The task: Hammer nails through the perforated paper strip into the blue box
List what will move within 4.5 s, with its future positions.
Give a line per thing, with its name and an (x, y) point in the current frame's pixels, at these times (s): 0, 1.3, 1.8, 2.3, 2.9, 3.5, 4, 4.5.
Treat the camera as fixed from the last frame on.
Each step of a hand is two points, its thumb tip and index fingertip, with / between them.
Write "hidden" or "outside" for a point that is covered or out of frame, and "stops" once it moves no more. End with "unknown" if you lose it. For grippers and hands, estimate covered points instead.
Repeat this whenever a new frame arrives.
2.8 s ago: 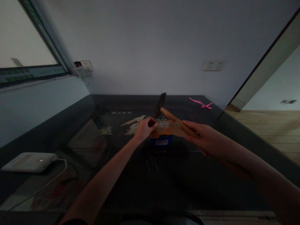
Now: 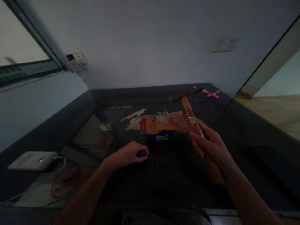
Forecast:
wooden-handled hammer: (193, 121) (191, 122) (189, 124) (190, 113) (185, 123) (185, 125) (187, 123) (193, 122)
thin metal nail: (149, 156) (158, 114) (159, 118) stops
left hand: (146, 158)/(146, 159) (157, 114)/(160, 111) (159, 117)/(161, 114) (159, 118)/(159, 117) stops
right hand: (190, 133)/(187, 120) (189, 133)/(186, 121) (187, 135)/(183, 123) (192, 131)/(184, 115) (190, 138)/(179, 121) (190, 139)/(178, 124) (190, 140)/(180, 122) unknown

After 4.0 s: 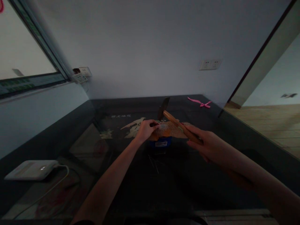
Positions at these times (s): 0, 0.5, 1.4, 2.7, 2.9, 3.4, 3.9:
wooden-handled hammer: (183, 129) (188, 128) (196, 127) (192, 128) (192, 127) (189, 129) (187, 128)
thin metal nail: hidden hidden hidden (154, 157) (155, 130) (160, 122) (161, 124)
left hand: (158, 126)/(159, 126) (159, 126)/(159, 126) (153, 120)/(153, 113) (151, 158)/(153, 156) (153, 133)/(155, 130) (159, 122)/(159, 121) (160, 125)/(161, 124)

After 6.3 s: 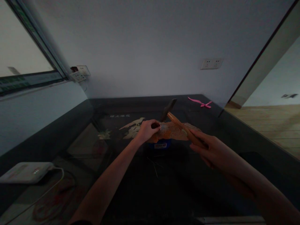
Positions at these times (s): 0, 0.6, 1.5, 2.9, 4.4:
wooden-handled hammer: (185, 130) (192, 130) (192, 130) (187, 132) (187, 126)
left hand: (159, 128)/(160, 127) (157, 123)/(159, 118) (151, 161)/(152, 161) (163, 125)/(163, 125) (162, 128)/(161, 128)
right hand: (188, 146)/(182, 129) (192, 140)/(187, 129) (190, 140)/(187, 128) (186, 143)/(182, 132) (191, 142)/(184, 128)

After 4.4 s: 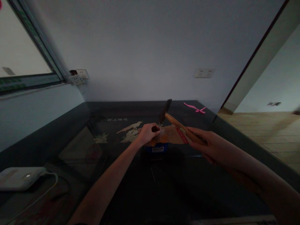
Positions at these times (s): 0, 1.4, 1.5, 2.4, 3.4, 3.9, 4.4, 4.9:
wooden-handled hammer: (183, 130) (183, 134) (182, 132) (191, 132) (187, 134) (188, 134) (187, 134) (184, 135)
thin metal nail: (153, 174) (153, 174) (153, 174) (153, 174) (155, 177) (158, 171) (158, 124) (163, 129)
left hand: (160, 132)/(159, 131) (160, 132)/(160, 131) (160, 133)/(160, 132) (160, 131)/(160, 127) (153, 175)/(154, 175) (154, 174)/(158, 174) (157, 124)/(158, 123) (162, 130)/(163, 129)

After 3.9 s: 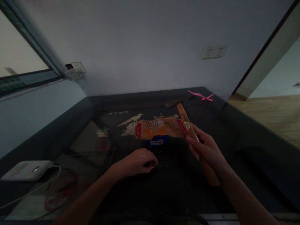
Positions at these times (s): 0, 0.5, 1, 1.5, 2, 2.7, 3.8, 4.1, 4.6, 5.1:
wooden-handled hammer: (188, 126) (187, 127) (184, 128) (183, 126) (183, 127) (185, 128) (184, 128) (183, 125) (181, 127) (180, 127)
thin metal nail: (156, 165) (154, 116) (161, 122) stops
left hand: (152, 168)/(156, 168) (153, 116)/(154, 115) (161, 122)/(161, 122) (161, 124)/(161, 124) (160, 125)/(161, 123) (160, 125)/(161, 124) (160, 125)/(161, 123) (158, 124)/(159, 121) (159, 123)/(158, 123) (159, 124)/(158, 123)
right hand: (186, 137)/(184, 125) (186, 137)/(183, 125) (183, 139)/(181, 128) (183, 139)/(183, 125) (188, 146)/(179, 127) (190, 146)/(180, 128) (191, 145)/(182, 127) (189, 141)/(182, 124) (188, 143)/(179, 124) (187, 144)/(179, 124)

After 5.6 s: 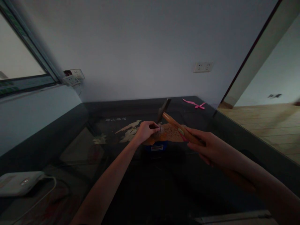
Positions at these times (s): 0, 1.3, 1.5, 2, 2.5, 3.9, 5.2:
thin metal nail: hidden hidden hidden hidden hidden (159, 166) (164, 125)
left hand: (159, 129)/(158, 129) (159, 130)/(159, 130) (159, 129)/(159, 129) (159, 129)/(159, 129) (155, 125)/(155, 117) (157, 167)/(158, 167) (164, 125)/(164, 124)

